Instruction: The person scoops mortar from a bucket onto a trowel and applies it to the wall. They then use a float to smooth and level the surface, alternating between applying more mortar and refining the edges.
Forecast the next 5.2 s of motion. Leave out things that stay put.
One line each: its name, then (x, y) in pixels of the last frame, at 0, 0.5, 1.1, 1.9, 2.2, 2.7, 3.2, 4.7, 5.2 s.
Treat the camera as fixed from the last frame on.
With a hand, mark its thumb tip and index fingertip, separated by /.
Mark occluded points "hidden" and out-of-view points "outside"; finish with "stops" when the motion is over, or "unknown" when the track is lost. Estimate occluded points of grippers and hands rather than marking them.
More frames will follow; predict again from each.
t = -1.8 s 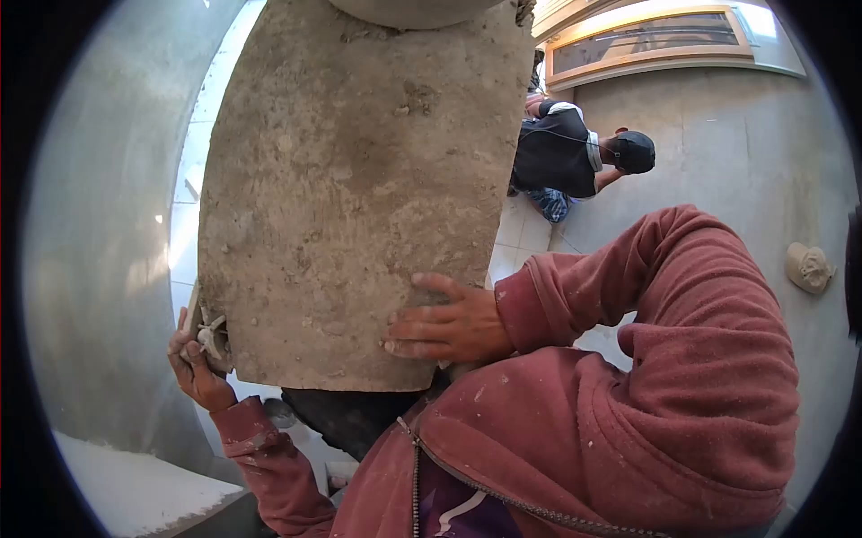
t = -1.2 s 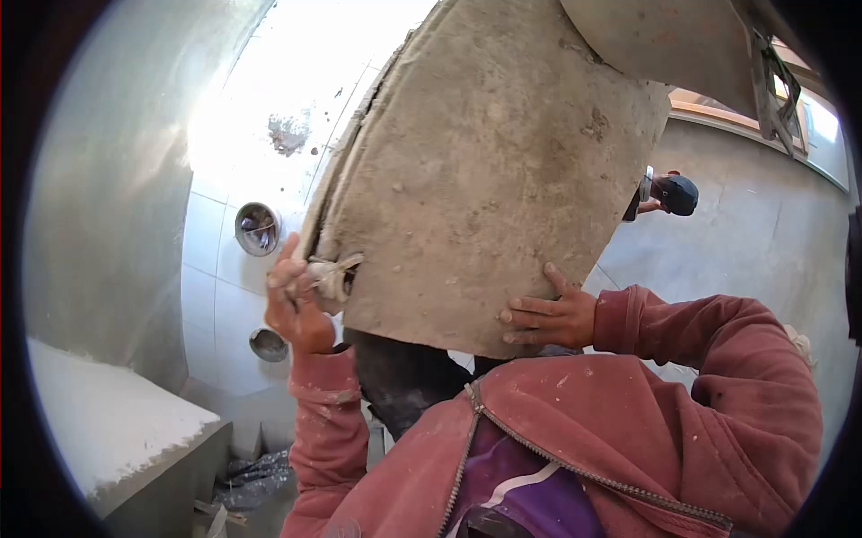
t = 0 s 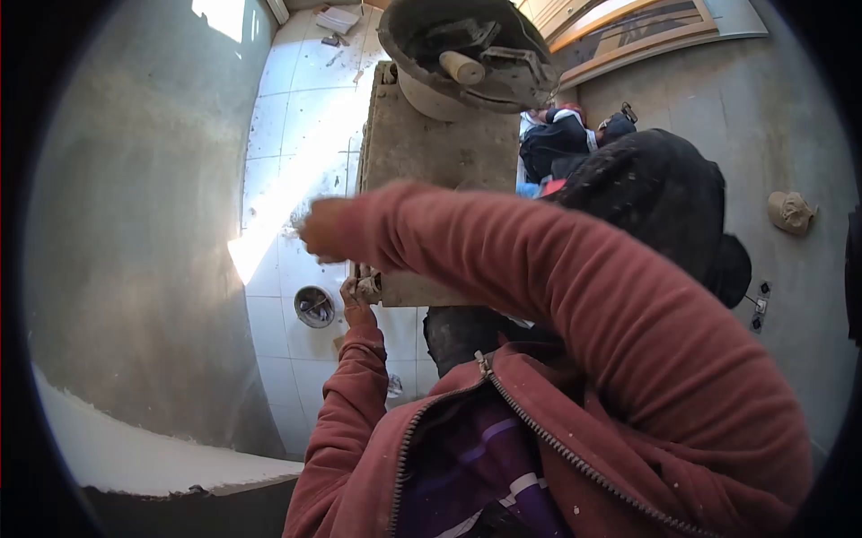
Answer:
gray rectangular plastering float: (461, 32) (452, 23) (480, 4) (278, 177) (217, 298) (217, 478) (203, 476) (175, 449) (210, 473)
left hand: (359, 287)/(353, 279) (360, 292)/(350, 277) (351, 328)/(333, 315) (260, 234)/(234, 170) (234, 330)/(214, 290) (228, 485)/(218, 478) (211, 481)/(200, 475) (185, 460)/(174, 454) (213, 478)/(202, 474)
right hand: (324, 258)/(330, 247) (458, 23)/(460, 6) outside/(500, 4) (396, 222)/(355, 177) (325, 142)/(288, 199) (320, 182)/(315, 212) (328, 174)/(327, 198) (336, 169)/(337, 187) (330, 181)/(336, 190)

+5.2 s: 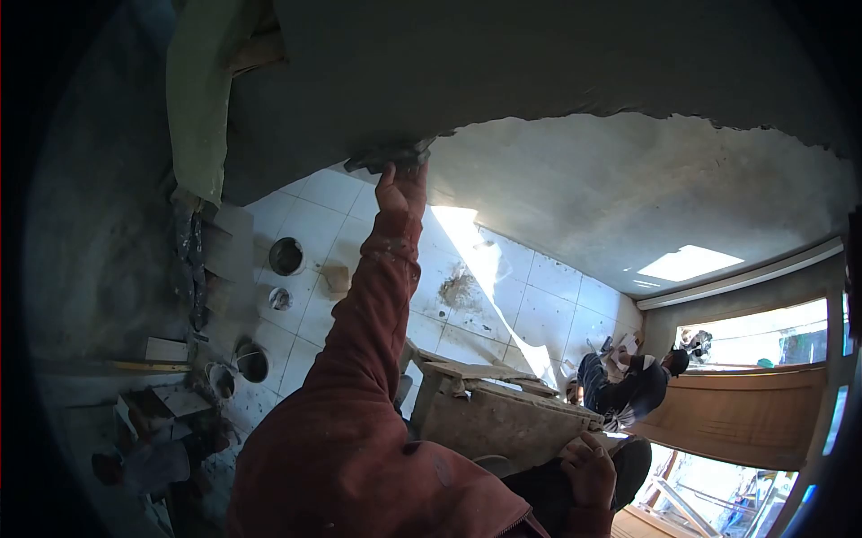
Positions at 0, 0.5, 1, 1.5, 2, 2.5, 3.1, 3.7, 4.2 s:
gray rectangular plastering float: (389, 157) (443, 168) (520, 126) (452, 143) (481, 149) (521, 126) (410, 188) (592, 198) (505, 159)
left hand: (387, 160)/(395, 146) (435, 186)/(442, 164) (502, 125)/(510, 113) (444, 158)/(449, 137) (473, 164)/(480, 143) (504, 127)/(512, 112) (412, 201)/(389, 177) (591, 225)/(578, 178) (497, 184)/(499, 152)
right hand: (603, 447)/(585, 436) (604, 451)/(587, 438) (603, 450)/(588, 436) (598, 449)/(587, 434) (600, 451)/(588, 436) (593, 451)/(582, 435) (590, 451)/(581, 434) stops

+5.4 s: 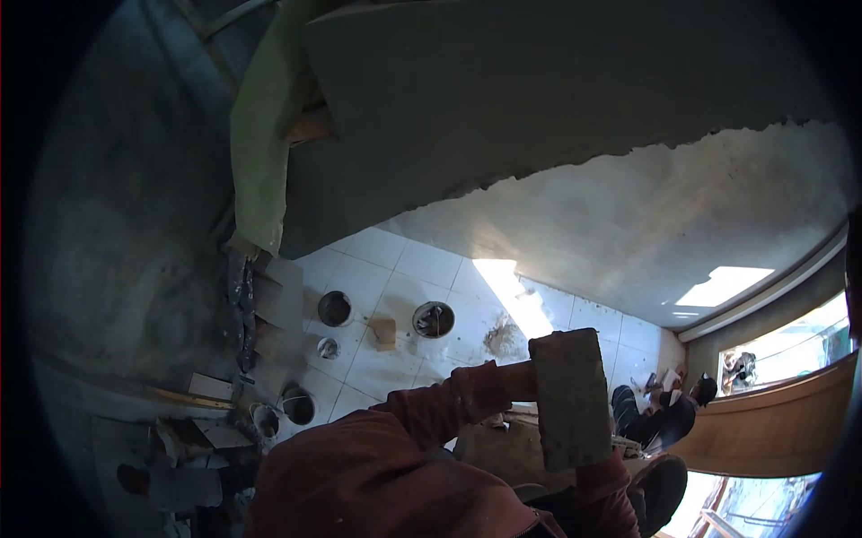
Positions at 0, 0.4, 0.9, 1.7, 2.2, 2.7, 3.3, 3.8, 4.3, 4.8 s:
gray rectangular plastering float: (571, 398) (603, 401) (564, 363) (559, 270) (537, 219) (449, 203) (394, 231) (490, 193) (478, 189) (458, 196)
left hand: (562, 378)/(580, 362) (338, 169)/(331, 161) (328, 158)/(333, 133) (316, 154)/(329, 129) (320, 155)/(329, 129) (323, 151)/(329, 127) (307, 145)/(316, 121) (292, 143)/(298, 122) (286, 140)/(288, 118) (290, 140)/(291, 118)
right hand: (582, 405)/(565, 399) (611, 422)/(595, 391) (560, 387)/(560, 363) (551, 294)/(560, 257) (532, 254)/(562, 227) (458, 235)/(462, 201) (401, 253)/(408, 228) (477, 210)/(507, 201) (469, 206)/(492, 200) (457, 204)/(472, 202)

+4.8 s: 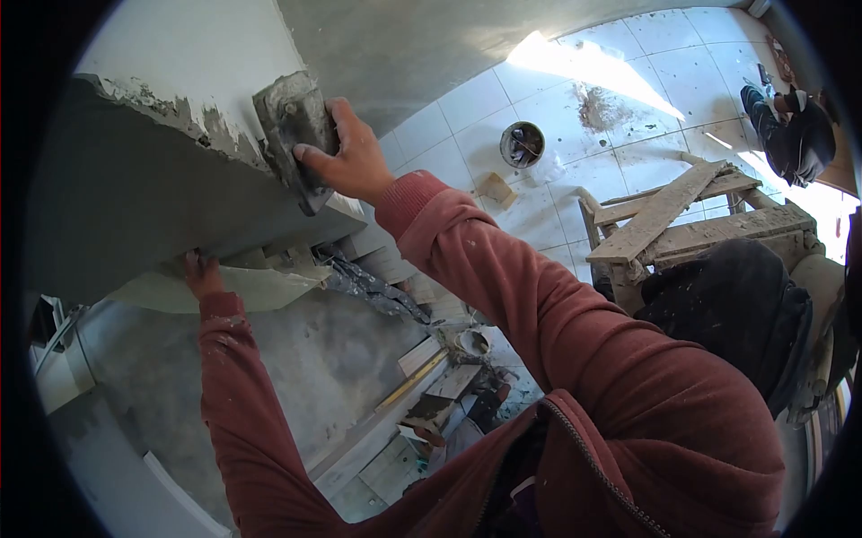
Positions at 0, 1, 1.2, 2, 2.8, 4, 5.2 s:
gray rectangular plastering float: (296, 137) (315, 146) (289, 145) (286, 132) (265, 103) (105, 67) (223, 61)
right hand: (303, 149)/(324, 111) (314, 157)/(332, 117) (294, 156)/(314, 114) (281, 140)/(307, 95) (252, 105)/(281, 63) unknown

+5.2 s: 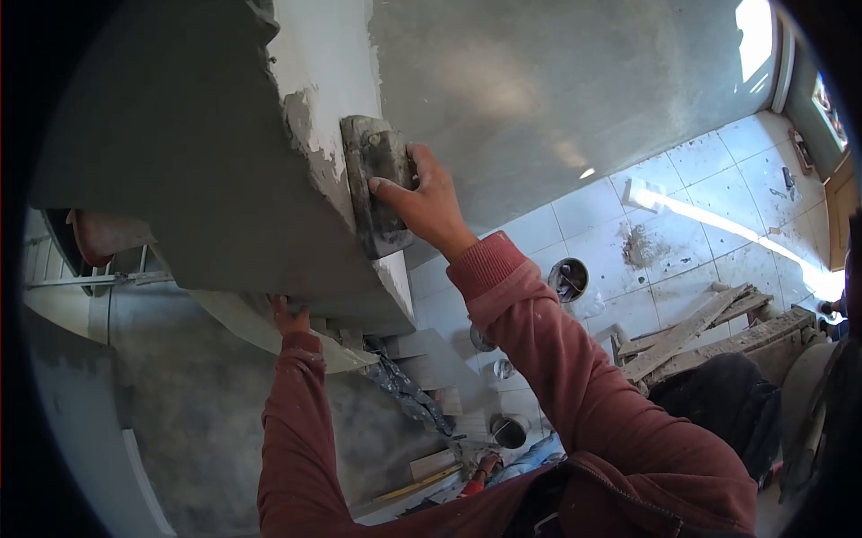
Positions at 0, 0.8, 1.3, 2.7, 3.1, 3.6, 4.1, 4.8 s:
gray rectangular plastering float: (377, 184) (364, 198) (405, 255) (349, 307) (387, 309) (415, 304) (404, 255) (413, 254)
left hand: (302, 305)/(280, 286) (301, 304)/(279, 290) (283, 299)/(278, 287) (302, 268)/(297, 261) (301, 267)/(297, 260) (299, 269)/(297, 262) (284, 270)/(285, 264) (278, 271)/(281, 265)
right hand: (375, 179)/(396, 155) (365, 199)/(391, 166) (408, 259)/(415, 232) (347, 330)/(355, 297) (383, 323)/(393, 299) (415, 319)/(420, 292) (402, 269)/(412, 250) (406, 271)/(420, 244)

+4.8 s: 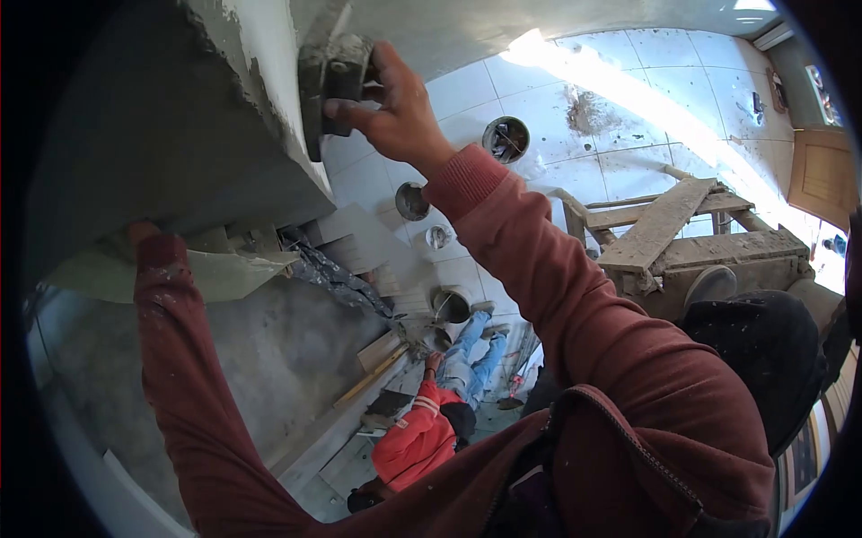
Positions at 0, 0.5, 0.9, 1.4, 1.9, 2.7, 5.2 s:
gray rectangular plastering float: (333, 83) (299, 54) (319, 16) outside (451, 23) outside hidden
left hand: (157, 187)/(159, 178) (152, 194)/(155, 183) (158, 192)/(160, 180) (158, 193)/(161, 180) (155, 206)/(154, 193) unknown
right hand: (321, 115)/(345, 66) (303, 85)/(325, 28) (309, 45)/outside (268, 8)/outside (450, 30)/outside outside (829, 369)/(817, 368)

